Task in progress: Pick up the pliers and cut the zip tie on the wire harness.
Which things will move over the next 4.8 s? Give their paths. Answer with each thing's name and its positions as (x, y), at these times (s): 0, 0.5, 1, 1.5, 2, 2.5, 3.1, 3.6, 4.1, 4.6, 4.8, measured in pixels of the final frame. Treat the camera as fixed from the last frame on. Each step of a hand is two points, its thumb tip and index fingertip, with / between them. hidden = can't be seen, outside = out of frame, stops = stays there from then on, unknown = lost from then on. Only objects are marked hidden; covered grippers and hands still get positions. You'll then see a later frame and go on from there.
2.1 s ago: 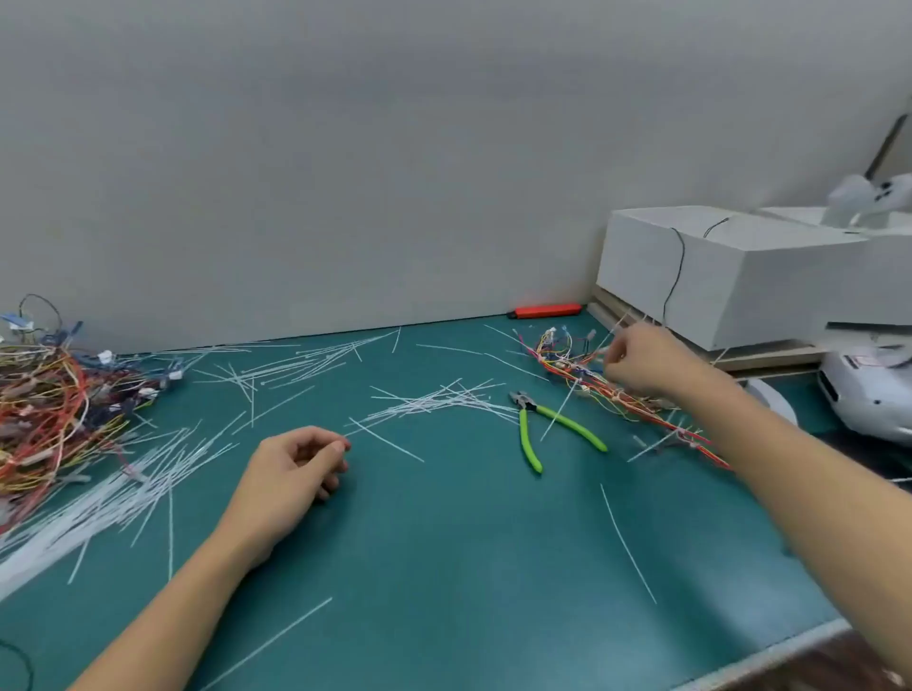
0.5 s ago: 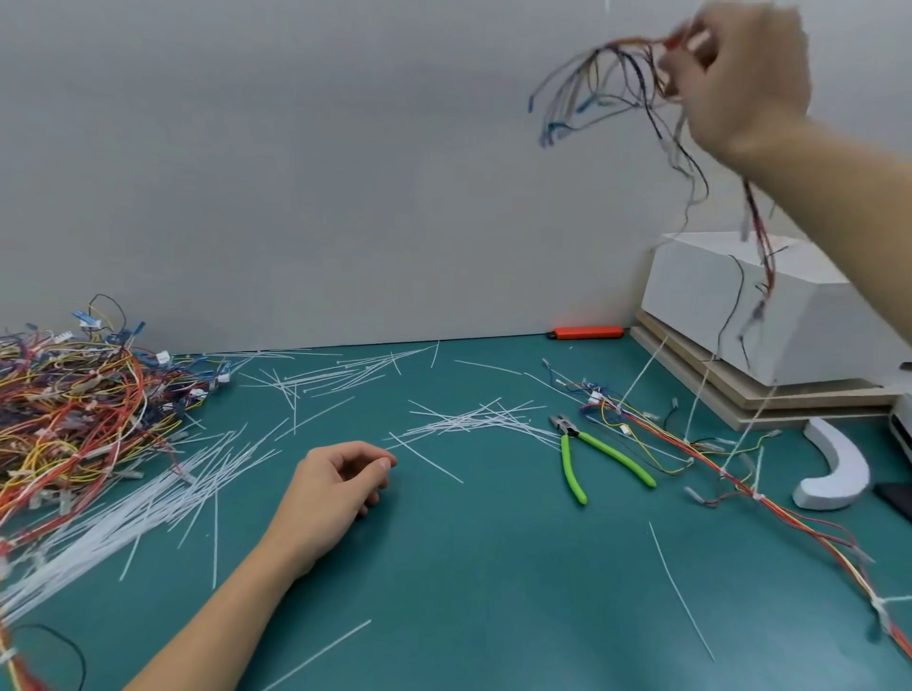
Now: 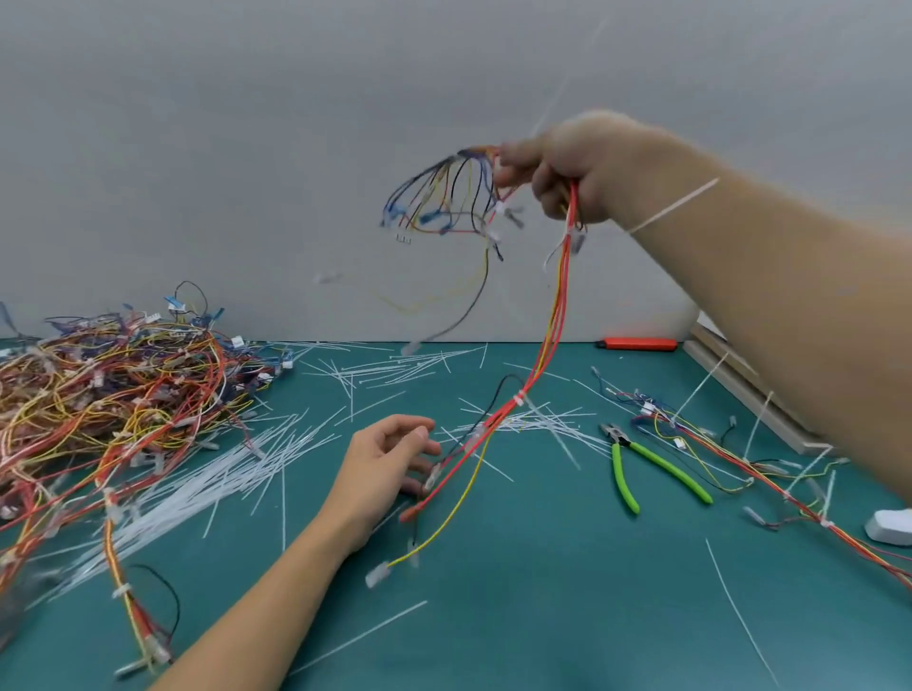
red and yellow wire harness with zip ties: (566, 264) (502, 458) (504, 475) (520, 487) (490, 422) (482, 428) (484, 468) (506, 434) (490, 439) (484, 439) (467, 446)
green-handled cutting pliers: (638, 459) (638, 459) (632, 463) (627, 447) (662, 381) (510, 424) (490, 455) (543, 410) (526, 436) (519, 440) (523, 428)
left hand: (424, 431)/(434, 429) (437, 447)/(444, 435) (422, 438)/(422, 431) (496, 595)/(483, 566) (449, 445)/(456, 430) (447, 440)/(450, 466) (465, 470)/(466, 498) (486, 439)/(477, 438) (490, 450)/(495, 447) (485, 447)/(489, 444) (455, 428)/(463, 430)
right hand: (507, 195)/(510, 208) (463, 361)/(468, 349) (606, 455)/(641, 458) (628, 443)/(646, 438) (688, 368)/(648, 372) (525, 437)/(501, 424) (476, 483)/(478, 459) (507, 444)/(515, 412) (493, 461)/(489, 435) (486, 462)/(473, 446) (500, 442)/(482, 435)

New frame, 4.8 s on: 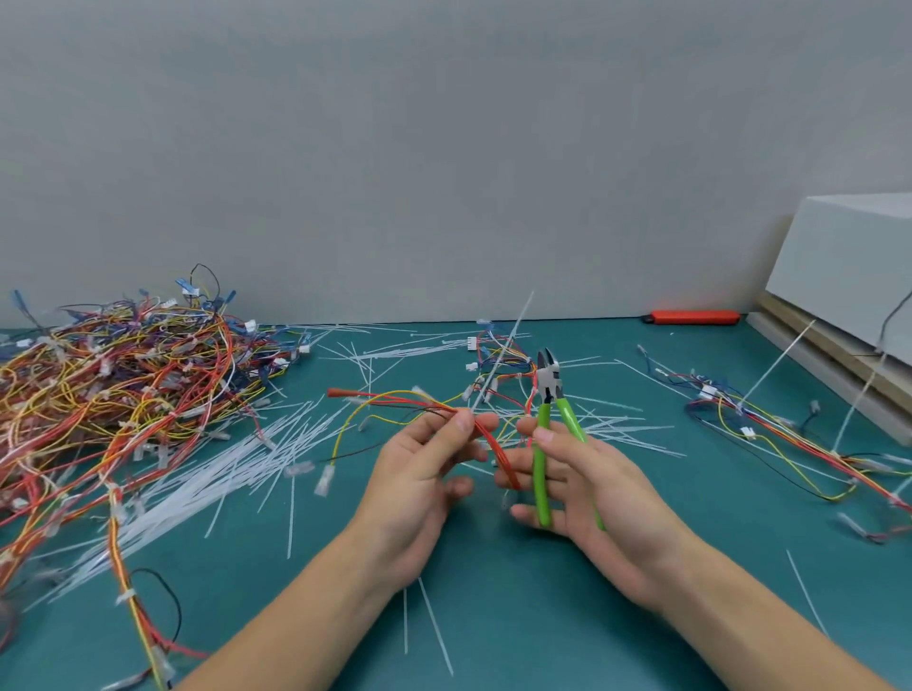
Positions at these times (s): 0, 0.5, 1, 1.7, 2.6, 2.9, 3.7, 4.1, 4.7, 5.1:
red and yellow wire harness with zip ties: (492, 439) (470, 449) (473, 445) (474, 461) (471, 463) (471, 463) (463, 464) stops
green-handled cutting pliers: (556, 423) (520, 450) (524, 448) (523, 459) (520, 462) stops
left hand: (476, 419)/(486, 421) (453, 416)/(466, 415) (459, 419)/(473, 415) (472, 444)/(483, 448) (475, 451)/(482, 451) (475, 450)/(480, 450) (469, 452)/(472, 454) (470, 451)/(475, 453) stops
right hand: (529, 436)/(509, 426) (517, 477)/(509, 459) (525, 485)/(518, 439) (517, 489)/(512, 443) (512, 494)/(508, 453) (511, 491)/(508, 455) (502, 488)/(501, 461) (500, 484)/(507, 469) (502, 480)/(499, 444) (504, 478)/(507, 464)

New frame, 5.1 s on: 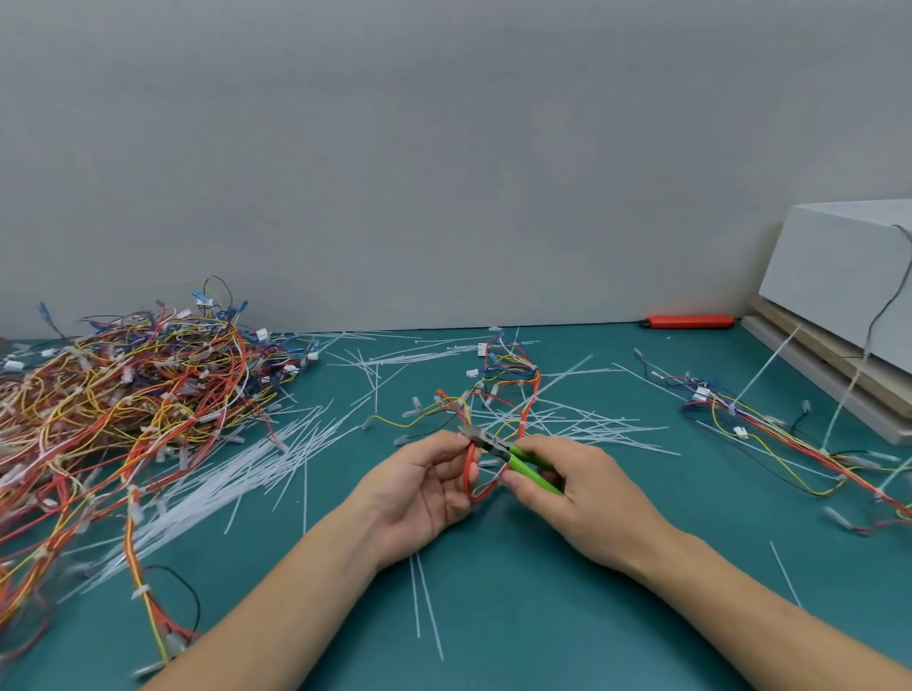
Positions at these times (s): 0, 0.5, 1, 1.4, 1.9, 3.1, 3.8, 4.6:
right hand: (506, 475)/(509, 463) (509, 478)/(501, 439) (506, 478)/(503, 458) (505, 481)/(501, 447) (499, 469)/(501, 444) (506, 479)/(500, 436) (504, 475)/(509, 462) (506, 476)/(514, 461)

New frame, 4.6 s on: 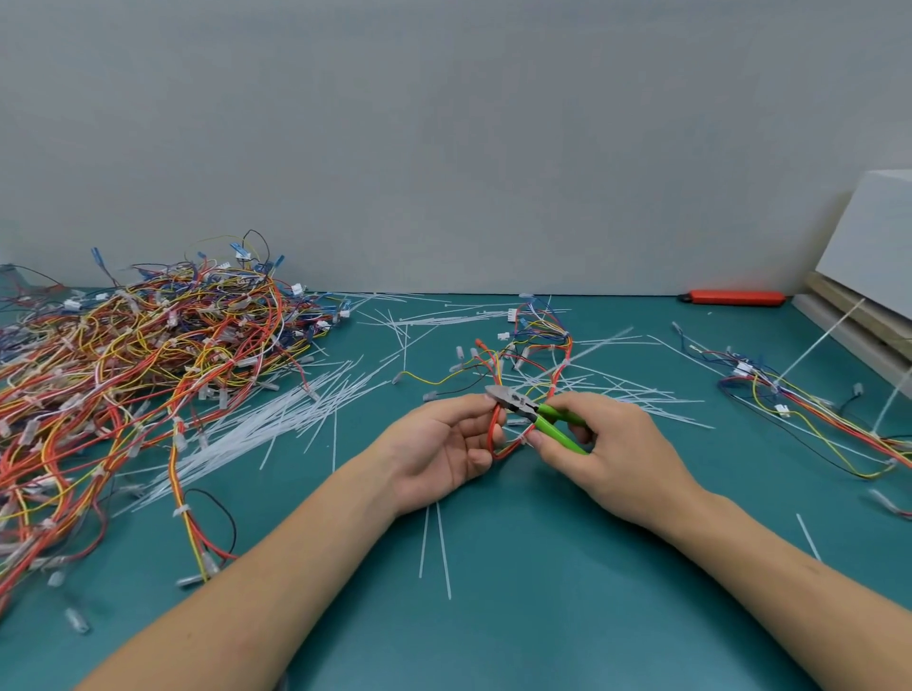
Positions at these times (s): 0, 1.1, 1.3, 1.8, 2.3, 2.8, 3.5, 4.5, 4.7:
right hand: (532, 434)/(540, 422) (532, 432)/(534, 407) (534, 435)/(531, 393) (532, 433)/(539, 418) (532, 435)/(535, 393) (531, 437)/(533, 395) (532, 438)/(532, 405) (532, 435)/(532, 405) (534, 438)/(534, 416)

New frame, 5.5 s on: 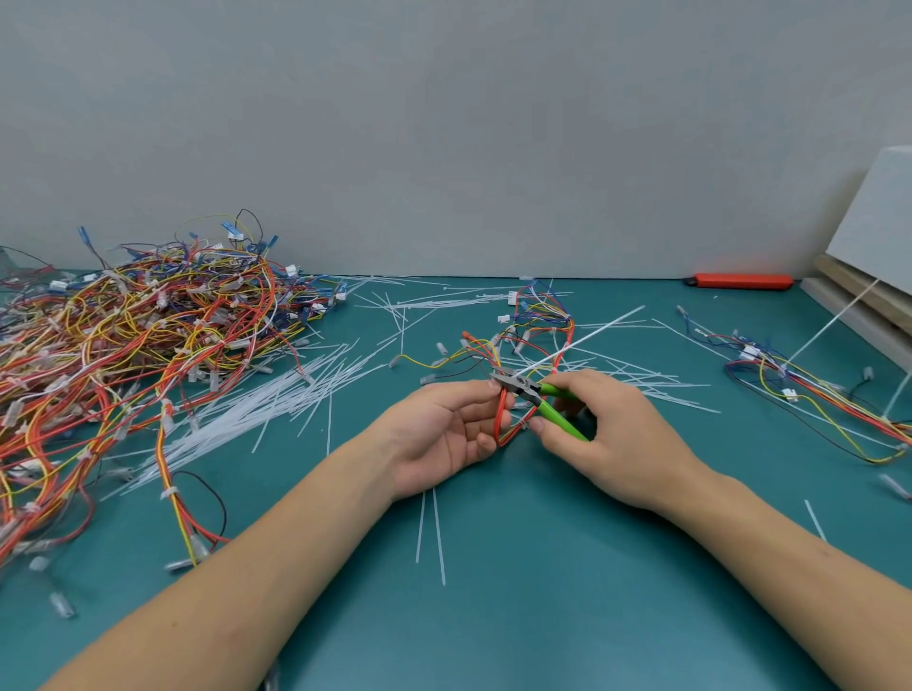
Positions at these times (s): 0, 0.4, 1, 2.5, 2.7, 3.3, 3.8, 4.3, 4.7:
right hand: (533, 422)/(532, 396) (534, 420)/(543, 414) (536, 418)/(545, 413) (532, 419)/(547, 416) (533, 423)/(535, 399) (534, 420)/(549, 417) (534, 420)/(546, 413) stops

